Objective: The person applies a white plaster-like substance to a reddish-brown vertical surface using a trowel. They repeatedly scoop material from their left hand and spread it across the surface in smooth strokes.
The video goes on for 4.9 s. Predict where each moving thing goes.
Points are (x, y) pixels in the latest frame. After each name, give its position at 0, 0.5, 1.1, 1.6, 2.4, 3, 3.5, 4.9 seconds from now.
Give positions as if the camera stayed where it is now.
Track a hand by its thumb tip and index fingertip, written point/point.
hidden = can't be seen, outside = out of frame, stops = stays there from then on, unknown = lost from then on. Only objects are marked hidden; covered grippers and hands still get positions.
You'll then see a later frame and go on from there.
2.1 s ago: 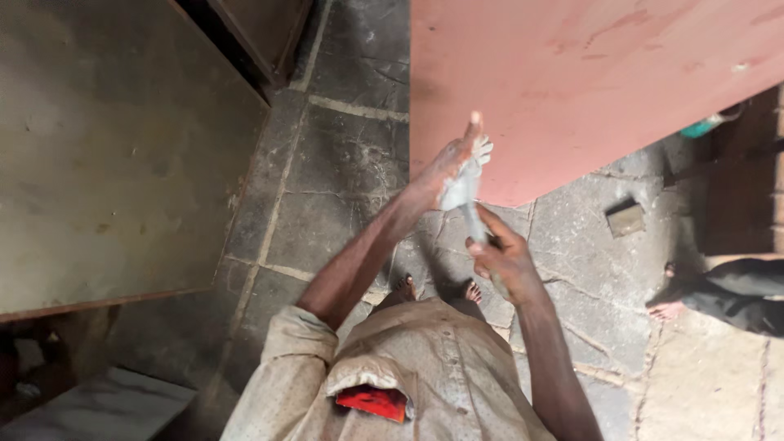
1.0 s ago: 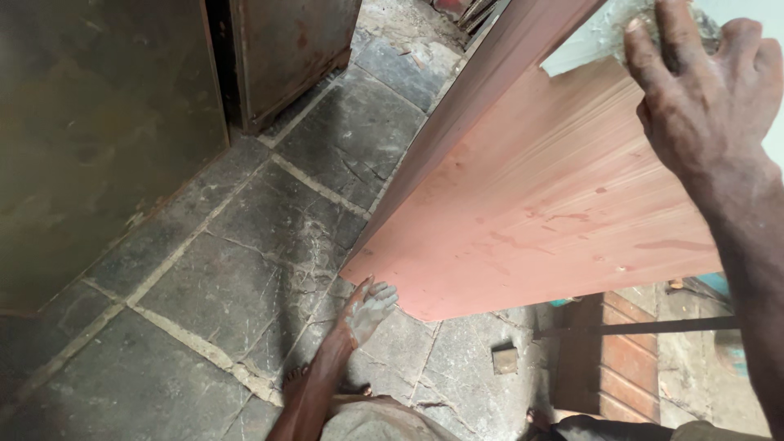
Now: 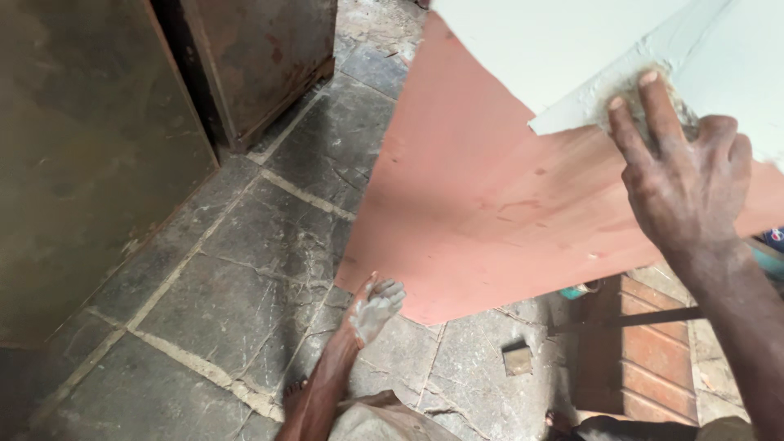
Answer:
wide metal putty trowel: (635, 83) (770, 165) (659, 264) (491, 312) (452, 18) (476, 53) (629, 144) (470, 256)
left hand: (369, 278)/(390, 284) (401, 286)/(417, 292) (491, 241)/(507, 234) (471, 244)/(487, 239) (293, 285)/(315, 278) (324, 281)/(344, 276) (331, 281)/(350, 278) (373, 179)/(420, 160)
right hand: (650, 144)/(624, 111) (760, 237)/(758, 193) (640, 298)/(672, 257) (535, 317)/(499, 310) (483, 84)/(453, 55) (510, 112)/(475, 82) (634, 208)/(615, 163) (468, 302)/(477, 254)

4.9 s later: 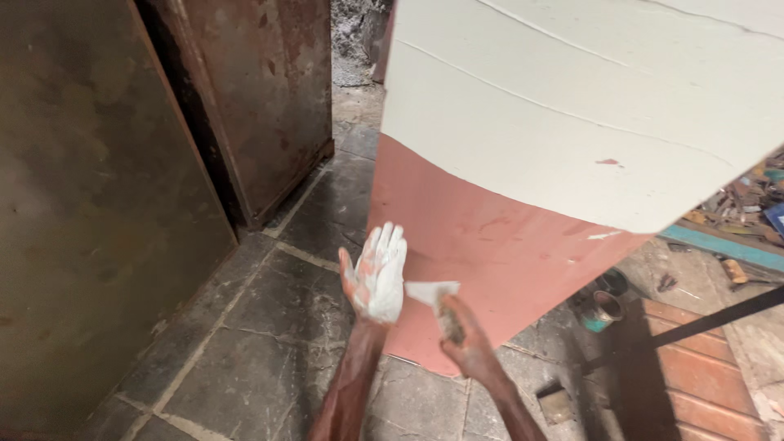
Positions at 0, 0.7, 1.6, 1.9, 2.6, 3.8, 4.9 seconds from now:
wide metal putty trowel: (440, 301) (443, 318) (534, 167) (462, 245) (467, 285) outside (385, 34)
left hand: (339, 254)/(378, 229) (414, 252)/(452, 272) (357, 315)/(376, 299) (407, 225)/(440, 227) (372, 247)/(418, 243) (234, 271)/(280, 249) (272, 279)/(306, 269)
right hand: (445, 344)/(446, 298) (443, 341)/(446, 316) (498, 194)/(537, 157) (449, 292)/(473, 245) (492, 321)/(471, 286) (396, 25)/outside (423, 92)/(384, 40)

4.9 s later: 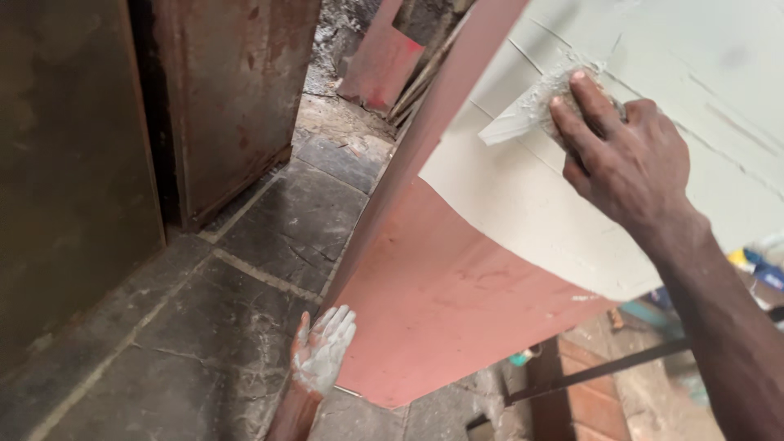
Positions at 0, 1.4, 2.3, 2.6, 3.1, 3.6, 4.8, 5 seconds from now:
wide metal putty trowel: (554, 100) (608, 120) (479, 328) (430, 357) (399, 350) (463, 249) (429, 111) (472, 151)
left hand: (303, 315)/(336, 306) (288, 347)/(317, 336) (435, 289)/(475, 291) (363, 293)/(395, 280) (397, 251)/(429, 283) (269, 303)/(294, 303) (267, 339)/(283, 337) (271, 328)/(290, 329)
right hand: (572, 158)/(556, 107) (619, 189)/(601, 142) (491, 377)/(490, 328) (432, 380)/(431, 341) (421, 346)/(395, 323) (487, 266)/(461, 247) (454, 144)/(434, 123) (489, 189)/(470, 168)

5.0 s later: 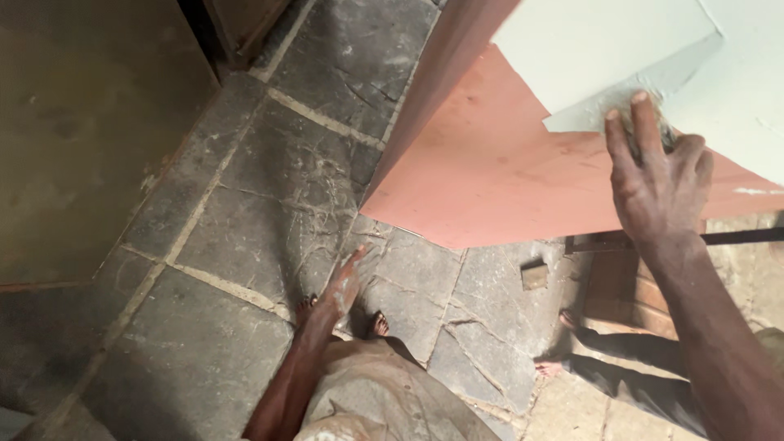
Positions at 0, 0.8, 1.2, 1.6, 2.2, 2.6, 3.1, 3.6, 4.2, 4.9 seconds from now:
wide metal putty trowel: (631, 98) (697, 188) (571, 246) (503, 247) (582, 263) (693, 29) outside outside outside outside
left hand: (358, 255)/(374, 248) (421, 256)/(429, 253) (528, 191)/(565, 198) (419, 198)/(465, 165) (376, 168)/(440, 163) (319, 216)/(357, 208) (269, 257)/(305, 247) (264, 260)/(299, 249) (281, 248)/(312, 237) (381, 228)/(408, 228)
right hand: (637, 157)/(618, 128) (660, 216)/(686, 189) (556, 285)/(590, 235) (495, 288)/(505, 240) (604, 286)/(580, 258) (645, 129)/(687, 43) outside outside outside outside

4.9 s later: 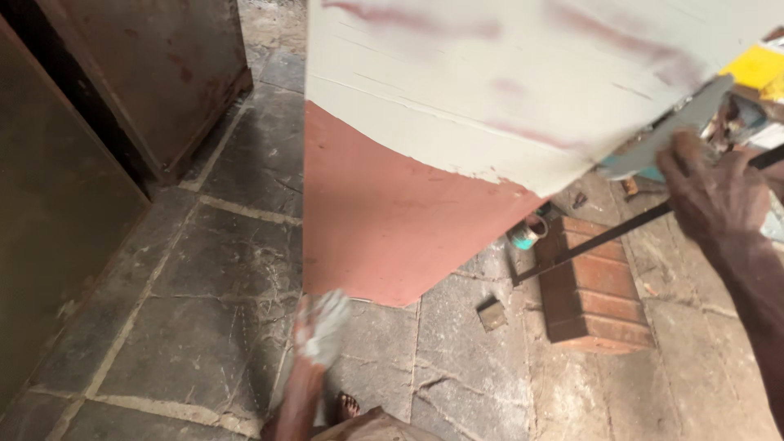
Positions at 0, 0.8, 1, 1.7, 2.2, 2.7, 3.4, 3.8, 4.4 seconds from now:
wide metal putty trowel: (674, 137) (388, 295) (416, 275) (395, 259) (356, 304) (398, 291) (372, 340) (372, 354) (543, 236)
left hand: (302, 299)/(332, 292) (312, 246)/(355, 228) (275, 220)/(321, 205) (324, 166)/(373, 195) (364, 231)/(378, 237) (332, 170)/(373, 204) (372, 200)/(411, 240) (373, 203)/(407, 248) (273, 283)/(291, 308)
right hand: (675, 177)/(661, 159) (398, 329)/(395, 286) (409, 301)/(414, 268) (402, 273)/(397, 250) (391, 305)/(345, 295) (417, 320)/(383, 284) (342, 367)/(382, 333) (366, 371)/(378, 339) (518, 244)/(551, 241)

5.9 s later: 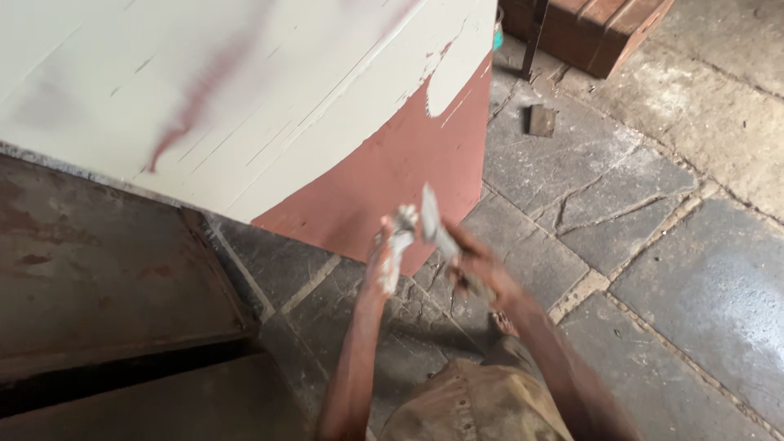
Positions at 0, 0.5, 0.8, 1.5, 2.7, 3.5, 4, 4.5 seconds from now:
wide metal putty trowel: (443, 239) (486, 156) (489, 90) (461, 109) (289, 238) (398, 311) (427, 277) (456, 71)
left hand: (381, 221)/(405, 208) (374, 261)/(398, 256) (388, 317)/(411, 311) (389, 317)/(411, 309) (255, 399)/(285, 370) (274, 307)/(315, 262) (406, 253)/(430, 243) (349, 339)/(363, 328)
right hand: (450, 262)/(447, 228) (490, 160)/(487, 148) (482, 117)/(497, 88) (458, 123)/(473, 103) (267, 240)/(314, 214) (417, 351)/(392, 310) (463, 269)/(430, 265) (456, 68)/(458, 44)

